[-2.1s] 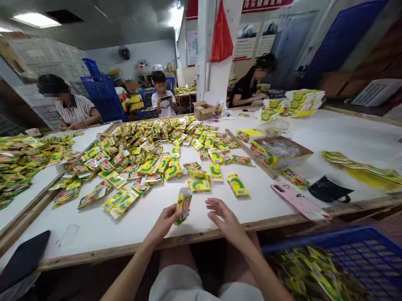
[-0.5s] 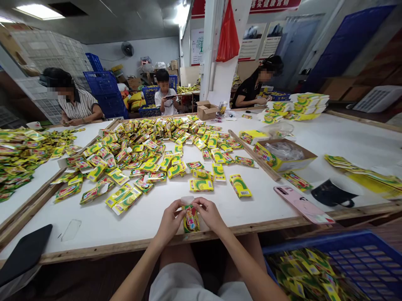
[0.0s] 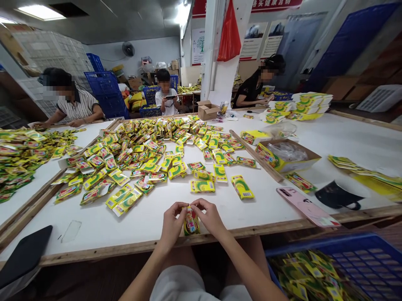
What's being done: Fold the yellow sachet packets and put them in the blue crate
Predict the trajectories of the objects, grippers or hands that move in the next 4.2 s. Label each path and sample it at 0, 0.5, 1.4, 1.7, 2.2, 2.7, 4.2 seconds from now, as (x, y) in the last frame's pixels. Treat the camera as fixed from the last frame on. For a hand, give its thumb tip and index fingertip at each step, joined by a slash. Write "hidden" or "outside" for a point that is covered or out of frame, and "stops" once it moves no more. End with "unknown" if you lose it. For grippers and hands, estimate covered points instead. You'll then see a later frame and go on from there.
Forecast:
yellow sachet packet: (192, 221) (191, 222) (191, 221) (191, 221) (276, 241) hidden hidden
yellow sachet packet: (203, 186) (203, 186) (203, 186) (203, 186) (203, 186) (199, 213) (191, 222)
left hand: (187, 207)/(189, 206) (187, 212)/(189, 208) (187, 210)/(187, 209) (186, 210)/(186, 212) (196, 200)/(194, 185) (200, 204)/(199, 196) (189, 211)/(190, 208)
right hand: (192, 205)/(191, 206) (192, 209)/(192, 209) (192, 207)/(189, 208) (193, 208)/(192, 208) (262, 219)/(260, 220) (204, 209)/(203, 196) (190, 210)/(189, 209)

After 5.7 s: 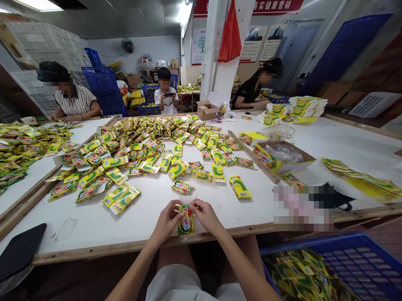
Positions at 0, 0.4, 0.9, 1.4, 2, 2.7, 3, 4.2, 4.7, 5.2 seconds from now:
yellow sachet packet: (185, 220) (184, 223) (183, 222) (272, 242) hidden hidden hidden hidden hidden hidden
yellow sachet packet: (183, 188) (183, 188) (183, 188) (187, 190) (180, 212) (183, 220) (182, 223) hidden hidden hidden
yellow sachet packet: (125, 201) (125, 201) (125, 201) (125, 201) (125, 201) (125, 201) (125, 201) (152, 200) (173, 208) (190, 219)
yellow sachet packet: (117, 195) (117, 195) (117, 195) (117, 195) (117, 195) (117, 195) (117, 195) (143, 194) (166, 197) (167, 197)
left hand: (184, 213)/(183, 206) (180, 212)/(182, 209) (180, 208)/(182, 207) (183, 196)/(188, 182) (188, 213)/(178, 198) (181, 211)/(181, 210) (179, 209)/(181, 208) (154, 207)/(148, 191) (165, 212)/(159, 195) (188, 212)/(185, 203)
right hand: (190, 207)/(190, 211) (185, 209)/(184, 209) (186, 206)/(186, 208) (264, 223)/(265, 225) (186, 214)/(193, 202) (188, 207)/(186, 207) (184, 207)/(183, 207) (248, 222)/(247, 219) (178, 213)/(175, 202) (195, 210)/(196, 202)

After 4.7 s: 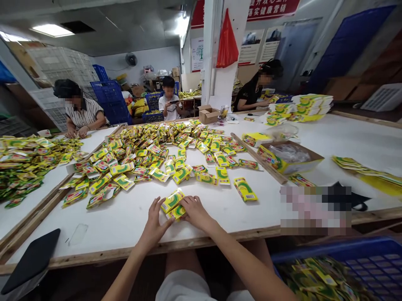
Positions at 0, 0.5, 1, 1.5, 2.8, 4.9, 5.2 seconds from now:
yellow sachet packet: (178, 212) (195, 222) (198, 223) (197, 222) hidden hidden hidden
yellow sachet packet: (171, 201) (172, 201) (172, 201) (172, 201) (195, 221) hidden hidden
yellow sachet packet: hidden hidden hidden hidden hidden (118, 198) (141, 207)
yellow sachet packet: hidden hidden hidden hidden hidden (133, 193) (159, 208)
yellow sachet packet: hidden hidden hidden hidden hidden (142, 183) (169, 195)
left hand: (170, 216)/(165, 200) (194, 215)/(191, 207) (193, 211)/(194, 208) (193, 207)/(194, 207) (193, 216)/(190, 205) (145, 176)/(141, 172) (170, 185)/(166, 179)
right hand: (184, 217)/(180, 206) (200, 214)/(201, 206) (198, 210)/(196, 207) (198, 206)/(198, 209) (199, 213)/(197, 207) unknown

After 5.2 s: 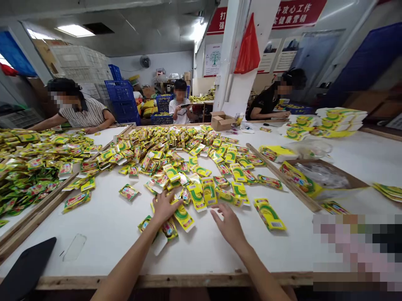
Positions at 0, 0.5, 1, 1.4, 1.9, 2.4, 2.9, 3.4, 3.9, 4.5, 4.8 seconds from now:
yellow sachet packet: (148, 226) (162, 245) stops
yellow sachet packet: (168, 227) (180, 238) stops
yellow sachet packet: (183, 217) (208, 232) stops
yellow sachet packet: hidden hidden (186, 171) (197, 178) (236, 255) (234, 256) (237, 258) (237, 257) outside hidden hidden
yellow sachet packet: (209, 192) (209, 192) (209, 192) (209, 192) (209, 192) (209, 192) (209, 192) (209, 192) (206, 190) (220, 224) (216, 245)
left hand: (180, 199)/(175, 190) (183, 185)/(195, 178) (181, 185)/(194, 177) (205, 186)/(197, 176) (232, 247)/(224, 228) (230, 244)/(228, 238) (232, 242)/(231, 234) (231, 236)/(229, 235) (215, 198)/(209, 189) (239, 235)/(232, 226) (227, 241)/(223, 232)
right hand: (212, 210)/(211, 208) (210, 223)/(207, 218) (228, 232)/(223, 229) (248, 235)/(244, 228) (237, 236)/(234, 237) (241, 241)/(238, 233) (240, 238)/(235, 232) (235, 234)/(234, 236) (322, 280)/(312, 269) (232, 237)/(229, 230) (237, 245)/(238, 229)

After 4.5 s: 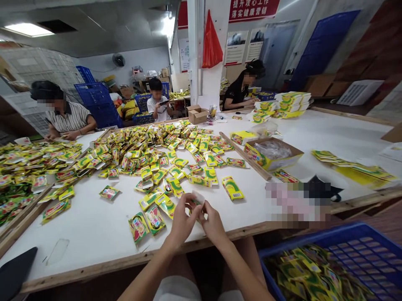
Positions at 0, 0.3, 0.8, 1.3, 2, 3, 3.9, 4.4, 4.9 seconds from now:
yellow sachet packet: (197, 205) (195, 222) (193, 224) (193, 225) hidden hidden hidden hidden hidden
yellow sachet packet: (176, 187) (176, 187) (176, 187) (176, 187) (193, 202) (195, 224) (204, 221) hidden hidden
yellow sachet packet: (199, 180) (199, 180) (199, 180) (199, 180) (199, 180) (199, 180) (199, 180) (198, 180) (197, 218)
left hand: (198, 205)/(194, 200) (191, 213)/(190, 208) (188, 212)/(190, 209) (187, 211)/(189, 210) (187, 197)/(183, 188) (191, 212)/(192, 211) (188, 217)/(187, 207) (188, 220)/(190, 215) (191, 215)/(187, 203)
right hand: (196, 210)/(195, 205) (200, 214)/(202, 203) (192, 209)/(190, 208) (190, 209)/(190, 211) (225, 214)/(223, 208) (197, 209)/(196, 209) (210, 210)/(209, 211) (206, 185)/(208, 183) (207, 200)/(208, 201)

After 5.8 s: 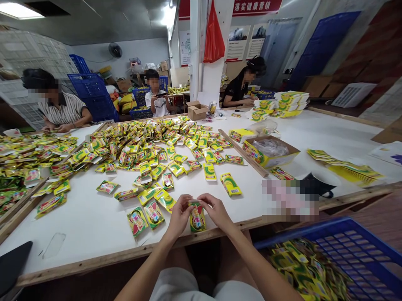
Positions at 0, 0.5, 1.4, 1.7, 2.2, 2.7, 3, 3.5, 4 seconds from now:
yellow sachet packet: (165, 200) (165, 200) (165, 200) (165, 200) (168, 202) (186, 218) (185, 219) stops
left hand: (194, 206)/(193, 199) (193, 203)/(192, 202) (194, 206)/(194, 205) (194, 208)/(196, 207) (164, 206)/(175, 200) (186, 211)/(184, 201) (185, 212)/(185, 210) (182, 210)/(183, 207) (181, 203)/(181, 205)
right hand: (199, 201)/(198, 198) (195, 200)/(195, 202) (200, 202)/(202, 205) (199, 207)/(198, 206) (251, 222)/(252, 220) (194, 211)/(195, 204) (190, 208)/(188, 207) (186, 207)/(186, 208) (185, 201)/(185, 205)

